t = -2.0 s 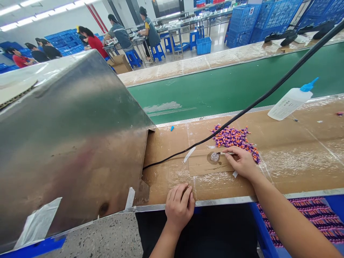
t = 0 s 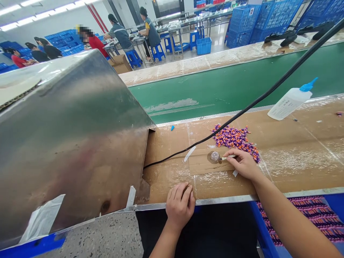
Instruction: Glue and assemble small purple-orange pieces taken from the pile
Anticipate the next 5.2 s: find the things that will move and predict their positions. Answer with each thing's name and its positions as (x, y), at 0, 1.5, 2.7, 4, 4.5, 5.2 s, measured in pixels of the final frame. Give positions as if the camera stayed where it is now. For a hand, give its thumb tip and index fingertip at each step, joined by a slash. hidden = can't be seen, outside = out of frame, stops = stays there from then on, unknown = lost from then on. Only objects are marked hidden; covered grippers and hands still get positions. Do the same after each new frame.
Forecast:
small white-handled blade tool: (227, 158) (225, 154) (225, 154) (225, 154) (227, 157) (230, 165)
right hand: (227, 157)/(224, 159) (227, 155)/(222, 154) (225, 152)/(221, 154) (226, 152)/(222, 154) (229, 155)/(225, 158) (238, 164)/(229, 165)

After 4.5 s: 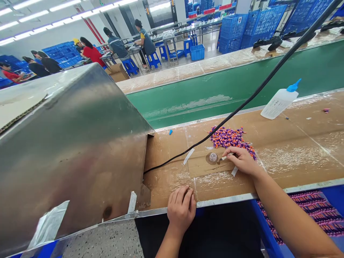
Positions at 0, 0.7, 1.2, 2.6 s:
small white-handled blade tool: (225, 158) (228, 166) (222, 154) (221, 154)
right hand: (227, 155)/(223, 158) (236, 164)/(227, 165) (225, 155)/(221, 154) (222, 155)/(219, 156)

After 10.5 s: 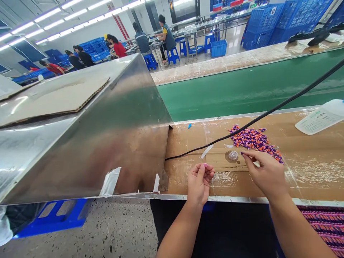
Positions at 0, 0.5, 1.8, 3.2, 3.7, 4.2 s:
small purple-orange piece: (242, 153) (224, 172) (215, 176) (216, 179) stops
small pink plastic piece: (205, 166) (213, 170) (211, 174) (214, 176) stops
left hand: (205, 164)/(205, 167) (212, 175)/(218, 173) (210, 174)/(211, 176) (213, 182)/(214, 179) (213, 182)/(215, 181) (214, 184)/(215, 182)
right hand: (249, 156)/(246, 155) (225, 171)/(224, 172) (218, 177)/(215, 178) (220, 181)/(216, 181) stops

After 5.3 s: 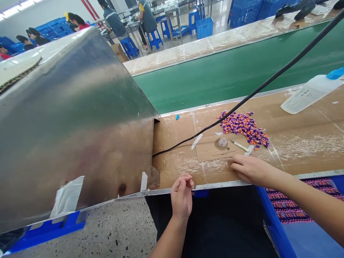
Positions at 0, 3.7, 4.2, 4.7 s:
right hand: (236, 167)/(235, 173) (279, 136)/(272, 135) (250, 112)/(245, 110) (225, 140)/(222, 142)

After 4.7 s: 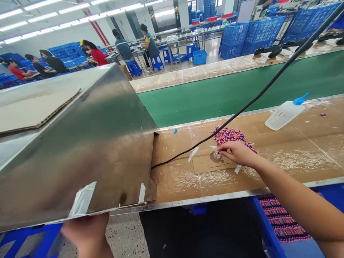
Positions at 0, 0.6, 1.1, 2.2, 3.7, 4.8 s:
small purple-orange piece: (217, 151) (218, 151) (232, 145) (197, 183) (198, 188) (209, 181)
small pink plastic piece: hidden (182, 191) (185, 178) (193, 180) (197, 185) (206, 181)
left hand: (86, 188)/(79, 196) (181, 193)/(182, 187) (185, 178)/(187, 176) (190, 182)/(194, 181) (193, 198)/(199, 186) (177, 206)/(181, 187)
right hand: (220, 152)/(217, 154) (220, 152)/(219, 154) (228, 148)/(228, 147) (201, 184)/(196, 186) (203, 190)/(198, 193) (214, 181)/(208, 182)

